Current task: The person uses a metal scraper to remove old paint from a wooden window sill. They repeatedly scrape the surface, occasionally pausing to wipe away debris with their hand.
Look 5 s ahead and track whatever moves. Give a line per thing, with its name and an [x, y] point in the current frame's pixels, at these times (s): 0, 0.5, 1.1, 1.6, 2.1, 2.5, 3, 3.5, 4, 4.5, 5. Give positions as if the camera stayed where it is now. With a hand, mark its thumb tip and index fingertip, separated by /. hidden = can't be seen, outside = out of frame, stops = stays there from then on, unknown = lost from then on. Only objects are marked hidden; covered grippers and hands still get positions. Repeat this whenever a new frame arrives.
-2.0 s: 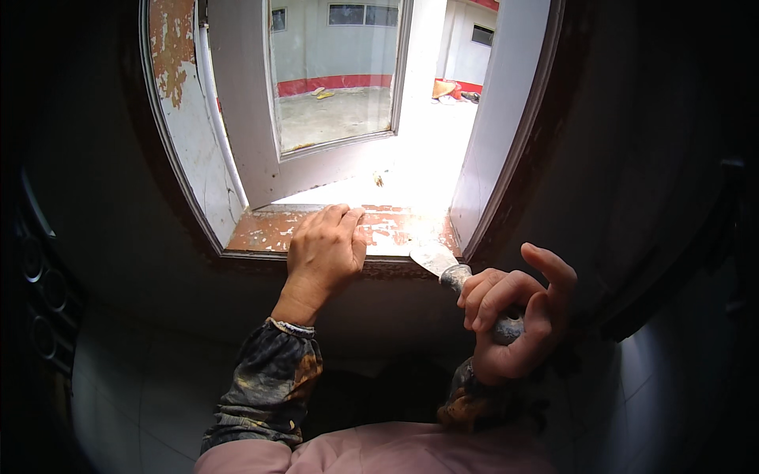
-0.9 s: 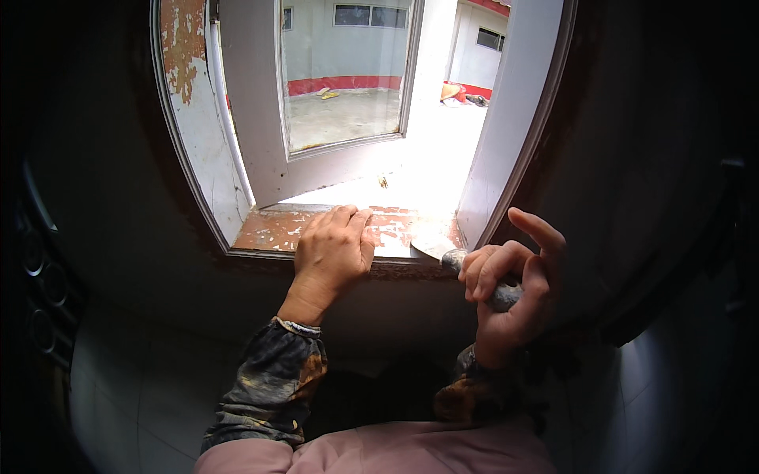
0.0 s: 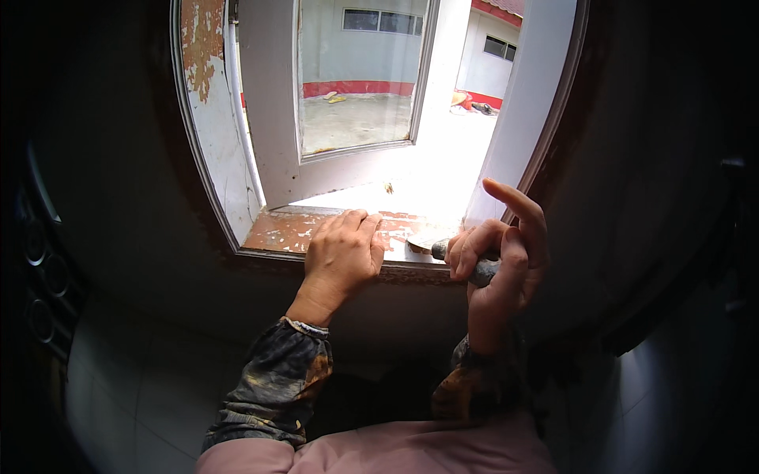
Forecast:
metal paint scraper with dark handle: [444, 250] [445, 251] [444, 255] [451, 258] [447, 268] [439, 252] [443, 261] [438, 246] [434, 245] [439, 273] [457, 281]
right hand: [500, 227]/[479, 181] [515, 231]/[494, 184] [516, 239]/[492, 186] [528, 245]/[508, 192] [516, 257]/[496, 207] [507, 248]/[487, 196] [508, 237]/[485, 188] [505, 225]/[482, 178] [498, 229]/[473, 185] [510, 264]/[485, 216] [544, 312]/[523, 262]

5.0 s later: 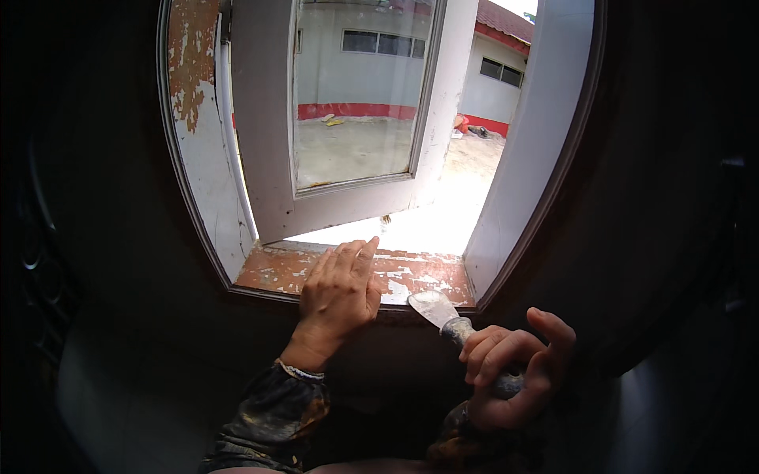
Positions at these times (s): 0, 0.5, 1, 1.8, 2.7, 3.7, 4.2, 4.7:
metal paint scraper with dark handle: [459, 332] [443, 284] [443, 290] [446, 291] [445, 286] [457, 324] [454, 317] [459, 289]
left hand: [372, 278]/[373, 242] [372, 278]/[373, 255] [373, 278]/[374, 256] [373, 276]/[374, 254] [375, 275]/[375, 254] [405, 299]/[403, 260] [433, 310]/[439, 275] [416, 314]/[380, 246]
right hand: [548, 362]/[528, 313] [512, 273]/[486, 224] [520, 270]/[498, 216] [523, 265]/[496, 210] [514, 263]/[493, 211] [509, 344]/[498, 319] [457, 332]/[460, 291] [466, 307]/[441, 276]

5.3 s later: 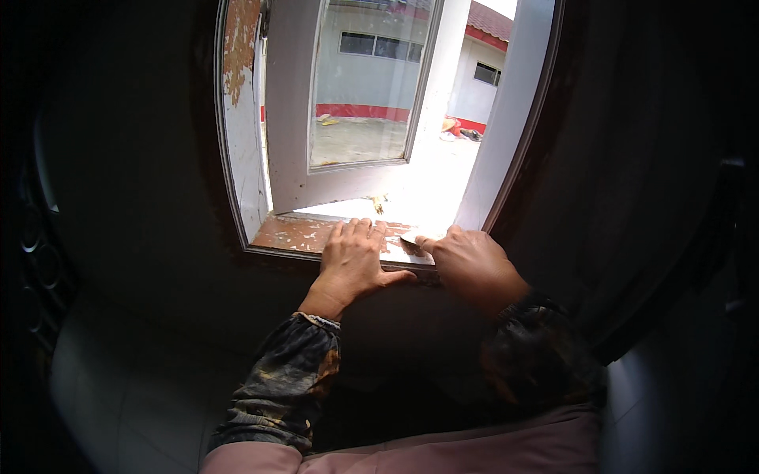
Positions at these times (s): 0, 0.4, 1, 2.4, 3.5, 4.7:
metal paint scraper with dark handle: [446, 246] [445, 243] [454, 242] [452, 243] [450, 244] [474, 268]
right hand: [448, 262]/[425, 239] [447, 261]/[419, 238] [445, 258]/[429, 238] [438, 259]/[431, 250] [434, 254]/[430, 247] [462, 276]/[454, 260]

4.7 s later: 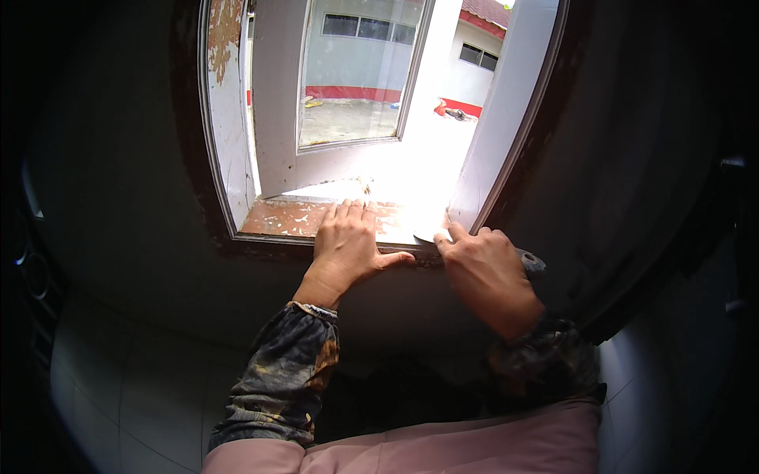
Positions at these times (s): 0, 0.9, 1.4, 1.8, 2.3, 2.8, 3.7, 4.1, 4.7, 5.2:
metal paint scraper with dark handle: [472, 249] [476, 254] [459, 252] [434, 255] [358, 242] [290, 223] [296, 215] [298, 216] stops
left hand: [407, 263]/[366, 206] [407, 263]/[365, 205] [404, 262]/[364, 205] [401, 235]/[381, 205] [365, 219]/[376, 227] [327, 231]/[343, 213] [330, 232]/[352, 217] [332, 233]/[353, 218] [335, 233]/[354, 218] [339, 234]/[357, 218]
right hand: [461, 257]/[452, 241] [456, 261]/[456, 250] [442, 259]/[441, 248] [432, 253]/[431, 223] [400, 264]/[401, 233] [393, 252]/[402, 234] stops

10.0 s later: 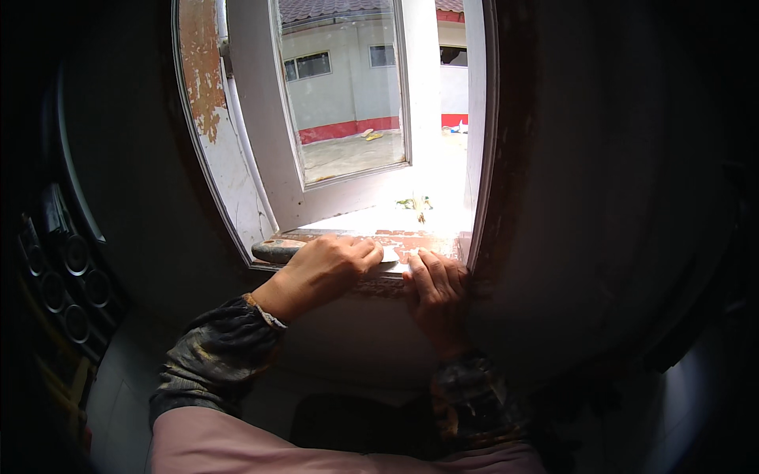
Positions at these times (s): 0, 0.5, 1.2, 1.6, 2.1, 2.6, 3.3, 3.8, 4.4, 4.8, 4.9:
metal paint scraper with dark handle: [320, 254] [324, 250] [320, 243] [319, 245] [318, 246] [319, 242] [336, 238] [336, 233] [324, 239] [324, 240] [314, 245]
left hand: [362, 260]/[370, 251] [364, 258]/[367, 252] [362, 256]/[367, 248] [359, 258]/[367, 248] [362, 259]/[368, 249] [361, 255]/[364, 249] [369, 256]/[380, 246] [374, 248]/[380, 241] [363, 253]/[371, 245] [359, 255]/[372, 243] [352, 259]/[367, 248]

